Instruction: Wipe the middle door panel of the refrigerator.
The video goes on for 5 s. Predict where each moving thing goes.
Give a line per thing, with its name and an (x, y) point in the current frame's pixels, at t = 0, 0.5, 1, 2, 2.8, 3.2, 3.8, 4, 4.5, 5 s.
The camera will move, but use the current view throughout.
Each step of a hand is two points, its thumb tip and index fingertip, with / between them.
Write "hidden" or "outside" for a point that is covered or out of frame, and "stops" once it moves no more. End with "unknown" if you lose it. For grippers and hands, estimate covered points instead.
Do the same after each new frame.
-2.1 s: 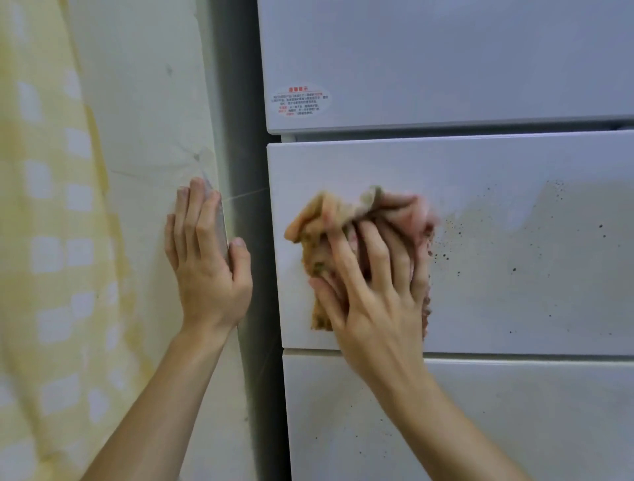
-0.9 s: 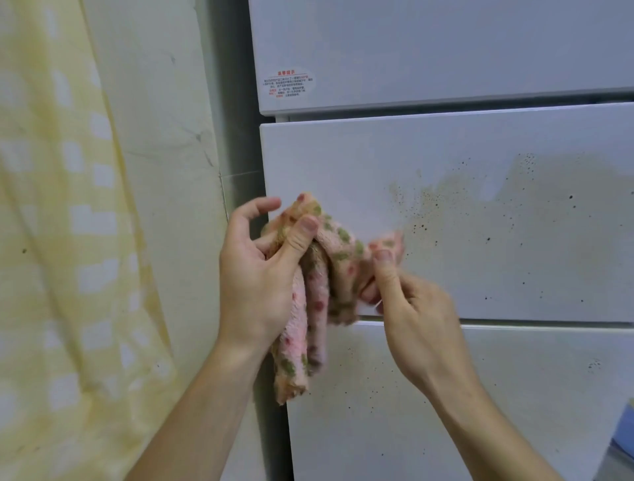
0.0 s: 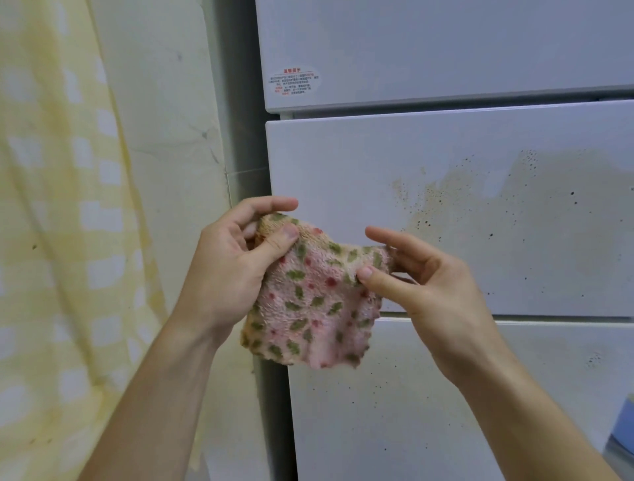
pink leaf-patterned cloth: (312, 295) (332, 253) (335, 205) (405, 183) (454, 145) (449, 275) (497, 164) (483, 263) (535, 145) (539, 288)
left hand: (292, 230)/(295, 203) (298, 206)/(294, 203) (259, 194)/(260, 180) (307, 215)/(306, 171) (345, 227)/(343, 181) (359, 227)/(354, 181) (389, 219)/(396, 173) (391, 218)/(398, 174) (422, 218)/(421, 172) (458, 213)/(461, 161)
right hand: (359, 273)/(364, 229) (374, 216)/(392, 191) (297, 221)/(327, 171) (358, 181)/(418, 140) (448, 149)/(464, 103) (439, 288)/(439, 253) (499, 172)/(508, 133) (469, 274)/(491, 232) (529, 145)/(553, 105) (520, 296)/(540, 259)

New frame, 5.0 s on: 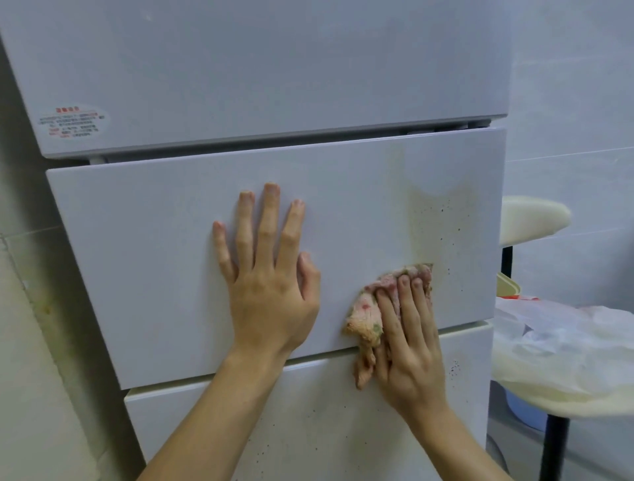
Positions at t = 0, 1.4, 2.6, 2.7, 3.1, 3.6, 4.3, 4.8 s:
pink leaf-patterned cloth: (390, 312) (458, 242) (483, 212) (478, 182) (462, 321) (430, 255) (373, 238) (353, 231)
left hand: (299, 249)/(288, 198) (352, 240)/(361, 187) (355, 250)/(360, 189) (353, 255)/(365, 196) (348, 276)/(359, 220) (281, 264)/(275, 212) (263, 274)/(263, 223) (264, 275)/(264, 222)
right hand: (378, 323)/(386, 283) (454, 243)/(471, 205) (482, 217)/(479, 210) (480, 187)/(486, 176) (438, 322)/(480, 299) (402, 252)/(430, 212) (353, 227)/(366, 189) (334, 224)/(342, 197)

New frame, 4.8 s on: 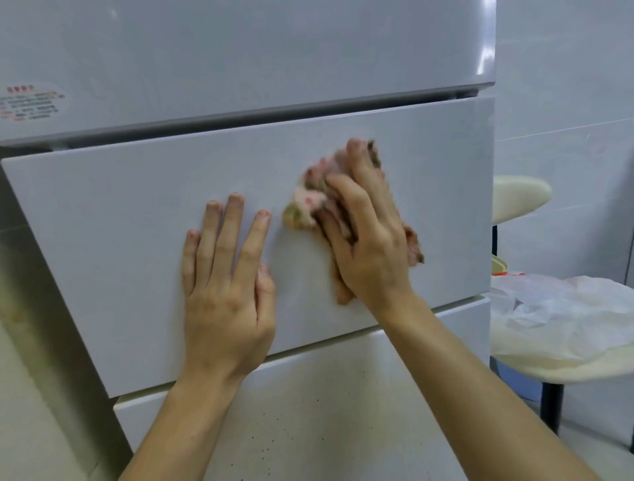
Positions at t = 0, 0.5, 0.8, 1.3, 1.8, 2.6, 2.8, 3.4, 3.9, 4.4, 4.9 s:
pink leaf-patterned cloth: (347, 210) (295, 313) (314, 186) (243, 323) (178, 320) (127, 343) (134, 380) (220, 467) outside (245, 480) outside
left hand: (257, 262)/(254, 205) (210, 280)/(204, 222) (157, 286)/(147, 233) (131, 295)/(131, 241) (105, 320)/(91, 259) (64, 352)/(36, 292) (68, 371)/(57, 315) (213, 426)/(219, 388) (228, 431)/(264, 445) (233, 440)/(256, 407) (256, 420)/(268, 431)
right hand: (327, 204)/(333, 176) (286, 321)/(270, 285) (303, 197)/(323, 152) (256, 336)/(221, 301) (175, 338)/(149, 296) (127, 366)/(73, 337) (125, 403)/(90, 372) (230, 370)/(228, 381) (267, 374)/(275, 388) (285, 416)/(275, 462) (257, 413)/(252, 425)

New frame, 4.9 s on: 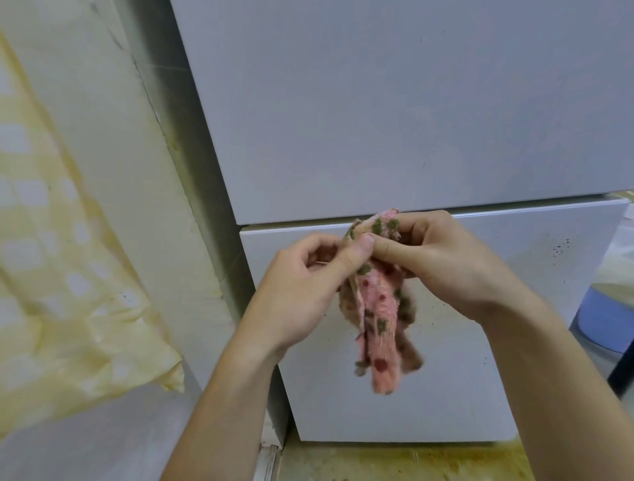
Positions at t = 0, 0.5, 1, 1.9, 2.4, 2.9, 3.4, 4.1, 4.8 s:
pink leaf-patterned cloth: (380, 298) (359, 270) (353, 261) (416, 320) (339, 306) (348, 271) (335, 290) (297, 204) (244, 41)
left hand: (368, 236)/(368, 259) (235, 260)/(252, 240) (257, 246)/(255, 225) (383, 304)/(389, 287) (325, 244)/(339, 236) (301, 226)/(294, 228) (292, 258)/(294, 224) (244, 170)/(240, 168) (162, 123)/(155, 81)
right hand: (364, 239)/(356, 251) (445, 201)/(465, 193) (442, 237)/(442, 215) (377, 215)/(369, 204) (383, 245)/(398, 320) (353, 231)/(372, 243) (356, 251)/(368, 240) (276, 209)/(289, 178) (184, 41)/outside

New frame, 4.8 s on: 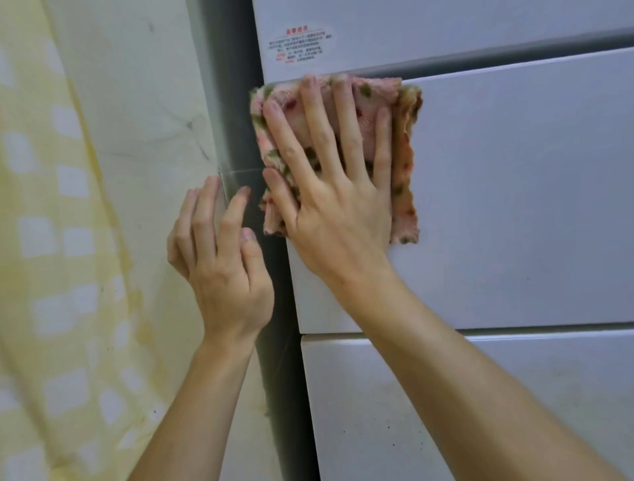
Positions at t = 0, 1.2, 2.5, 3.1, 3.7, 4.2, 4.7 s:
pink leaf-patterned cloth: (339, 157) (467, 258) (598, 275) outside outside outside outside
left hand: (237, 228)/(236, 189) (344, 254)/(328, 208) (449, 237)/(427, 175) (527, 223)/(526, 151) (550, 238)/(555, 171) stops
right hand: (280, 157)/(287, 100) (423, 260)/(424, 212) (545, 278)/(555, 228) outside outside outside outside

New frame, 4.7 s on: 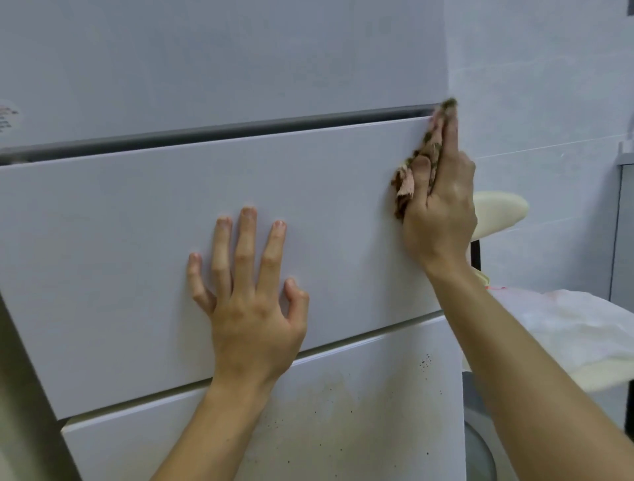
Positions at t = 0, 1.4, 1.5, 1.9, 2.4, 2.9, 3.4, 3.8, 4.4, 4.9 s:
pink leaf-patterned cloth: (421, 164) (398, 289) (369, 293) (219, 347) (140, 300) (165, 427) (175, 463) outside (128, 442) outside
left hand: (285, 276)/(270, 221) (164, 327)/(142, 275) (136, 333)/(115, 282) (104, 352)/(90, 300) (36, 365)/(17, 316) (52, 448)/(39, 398) outside outside outside outside
right hand: (426, 157)/(455, 117) (377, 290)/(397, 248) (343, 287)/(366, 246) (203, 362)/(178, 323) (110, 305)/(93, 255) (161, 432)/(139, 397) (149, 474)/(142, 433) outside/(114, 473) (108, 442)/(107, 420) outside

